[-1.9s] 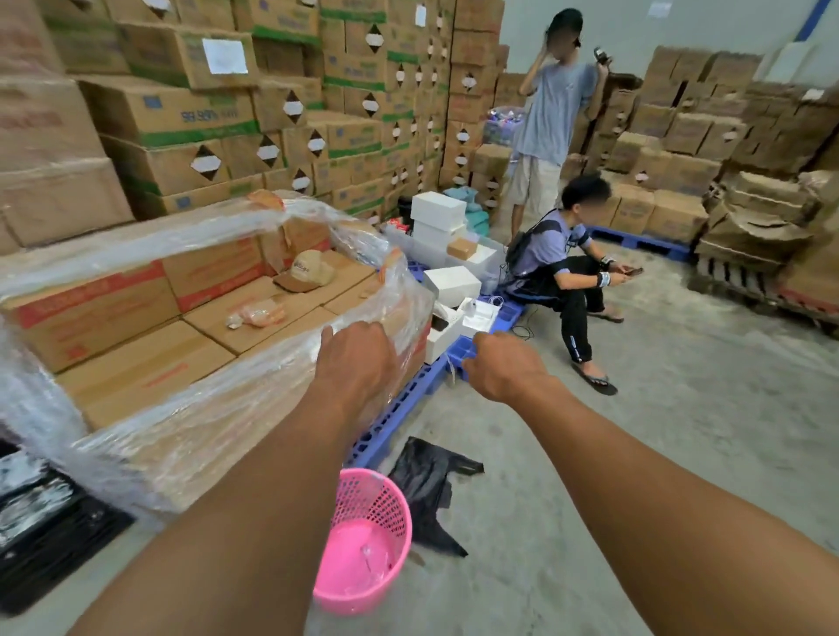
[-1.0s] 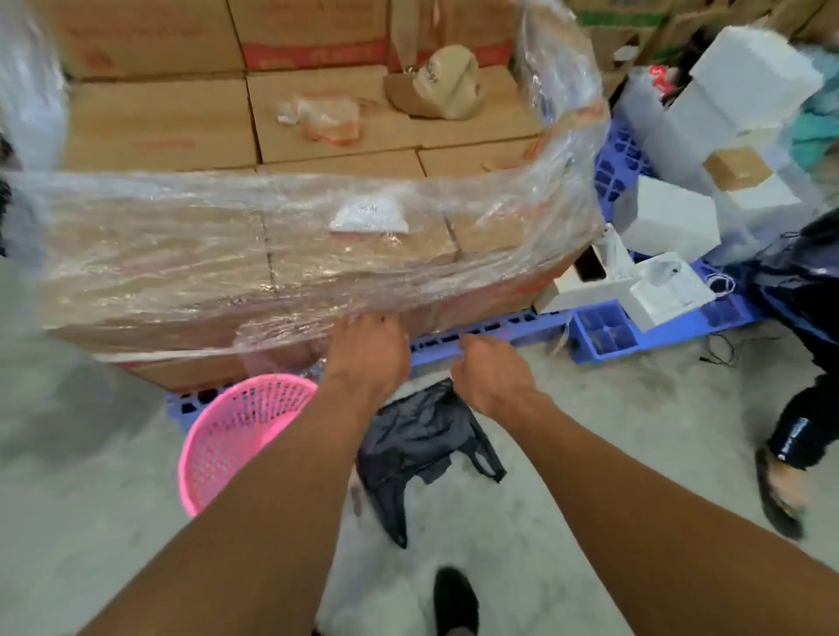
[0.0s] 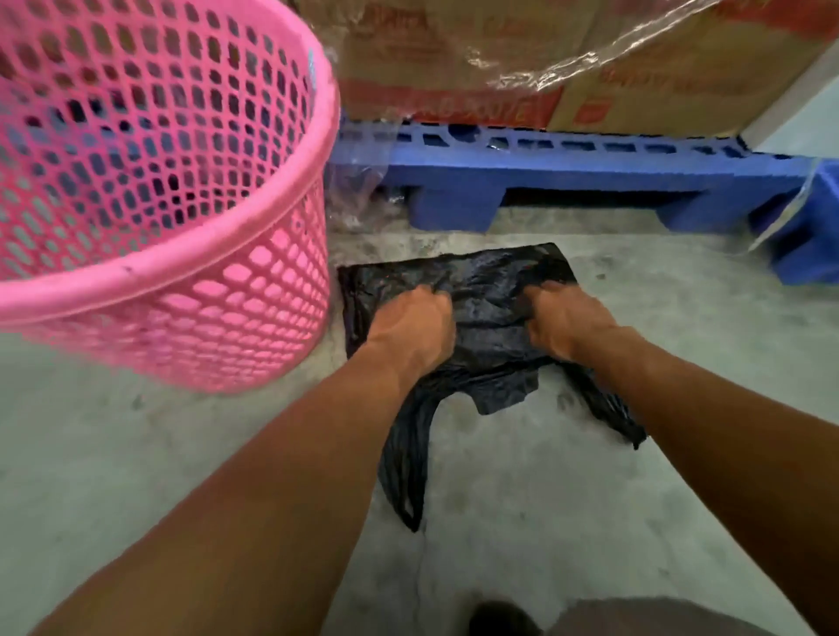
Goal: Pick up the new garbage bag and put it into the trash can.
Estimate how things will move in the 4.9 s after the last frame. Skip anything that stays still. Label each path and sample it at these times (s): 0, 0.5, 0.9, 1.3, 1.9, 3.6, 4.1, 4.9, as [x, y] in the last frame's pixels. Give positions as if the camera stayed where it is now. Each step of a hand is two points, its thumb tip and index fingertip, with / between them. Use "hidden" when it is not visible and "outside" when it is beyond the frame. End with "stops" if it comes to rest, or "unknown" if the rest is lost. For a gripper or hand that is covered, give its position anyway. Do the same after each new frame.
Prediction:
black plastic garbage bag: [482, 315] [465, 327] [467, 328] [504, 311] outside [139, 170] [110, 175] [109, 137]
left hand: [447, 318]/[438, 305] [430, 415]/[412, 358] [399, 387]/[404, 361] [436, 288]/[438, 271] outside outside outside outside
right hand: [524, 324]/[526, 299] [522, 384]/[512, 323] [524, 359]/[516, 325] [570, 319]/[571, 295] outside [129, 125]/[194, 132] outside outside

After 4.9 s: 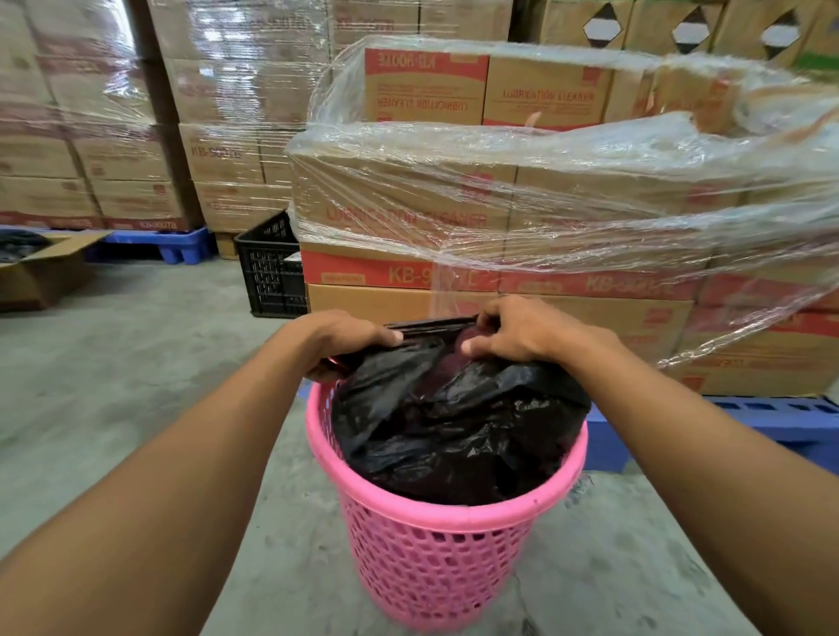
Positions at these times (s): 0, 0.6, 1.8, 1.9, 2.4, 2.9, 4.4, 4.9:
black plastic garbage bag: [452, 413] [452, 412] [446, 406] [447, 402] [443, 409] [441, 408] [445, 399] [444, 433]
left hand: [403, 338]/[374, 358] [340, 334]/[368, 351] [366, 331]/[363, 307] [379, 325]/[370, 312] [362, 317]/[363, 340] [370, 325]/[376, 351] [414, 493]/[418, 457] unknown
right hand: [466, 351]/[479, 341] [531, 329]/[528, 326] [531, 339]/[528, 341] [534, 339]/[521, 337] [526, 342]/[526, 354] [517, 329]/[511, 346] [533, 470]/[540, 438] [556, 603]/[524, 562]

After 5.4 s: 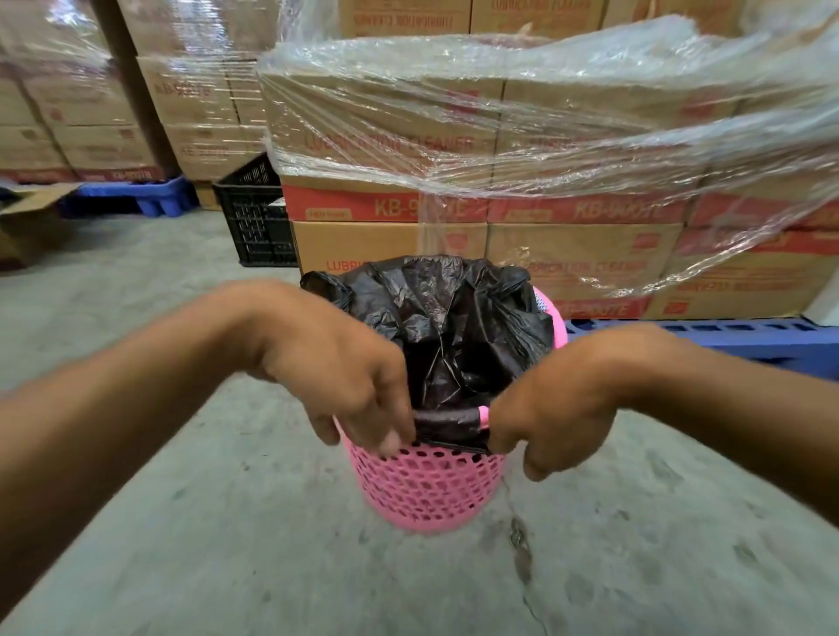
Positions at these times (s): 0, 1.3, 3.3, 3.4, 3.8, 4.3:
black plastic garbage bag: [439, 341] [436, 332] hidden [416, 354] stops
left hand: [389, 449]/[412, 445] [301, 300]/[345, 336] unknown
right hand: [528, 455]/[528, 458] [526, 287]/[520, 312] unknown

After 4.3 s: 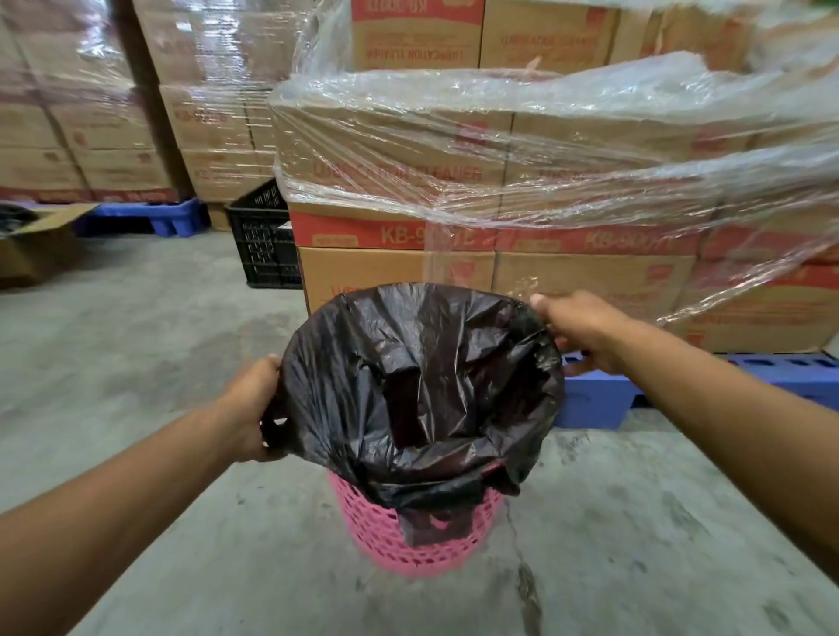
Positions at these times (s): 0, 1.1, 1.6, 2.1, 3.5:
black plastic garbage bag: [419, 391] [452, 398] [449, 399] [457, 403] [456, 388]
left hand: [298, 369]/[303, 390] [321, 289]/[321, 265] [416, 446]/[388, 431] [435, 425]/[402, 403] [339, 352]/[348, 316]
right hand: [529, 303]/[527, 326] [520, 287]/[540, 256] [482, 408]/[493, 403] [492, 419]/[503, 415] [565, 348]/[570, 350]

